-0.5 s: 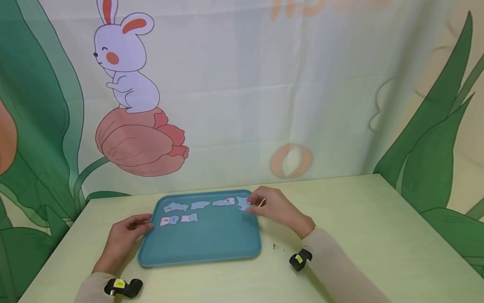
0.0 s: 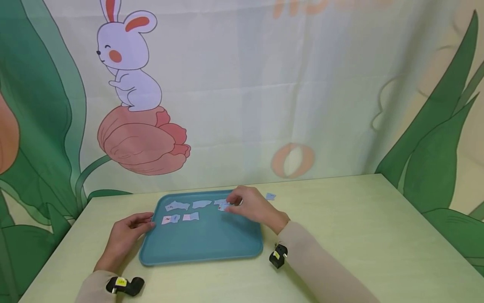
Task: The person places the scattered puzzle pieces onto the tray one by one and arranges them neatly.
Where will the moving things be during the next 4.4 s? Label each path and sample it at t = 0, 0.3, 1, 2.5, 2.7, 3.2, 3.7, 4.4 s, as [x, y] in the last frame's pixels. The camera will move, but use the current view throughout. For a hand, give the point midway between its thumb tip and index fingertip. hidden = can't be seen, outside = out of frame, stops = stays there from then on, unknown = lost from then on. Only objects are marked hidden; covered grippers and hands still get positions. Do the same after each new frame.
small jagged light-blue puzzle piece: [224, 206] [216, 208] [208, 214] stops
right hand: [227, 203] [220, 204] [213, 209] [213, 209] [213, 209] [213, 209] [223, 202] [249, 186]

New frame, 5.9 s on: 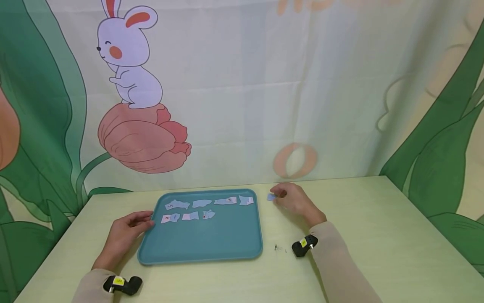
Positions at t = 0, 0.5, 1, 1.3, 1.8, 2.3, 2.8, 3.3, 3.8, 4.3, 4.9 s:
small squarish light-blue puzzle piece: [271, 197] [269, 199] [269, 200] [271, 202] [271, 201] [268, 193] [253, 193] [236, 202] [224, 207] [222, 211] [222, 213]
right hand: [271, 192] [269, 194] [270, 196] [271, 197] [272, 197] [269, 190] [254, 192] [239, 199] [228, 203] [226, 206] [225, 207]

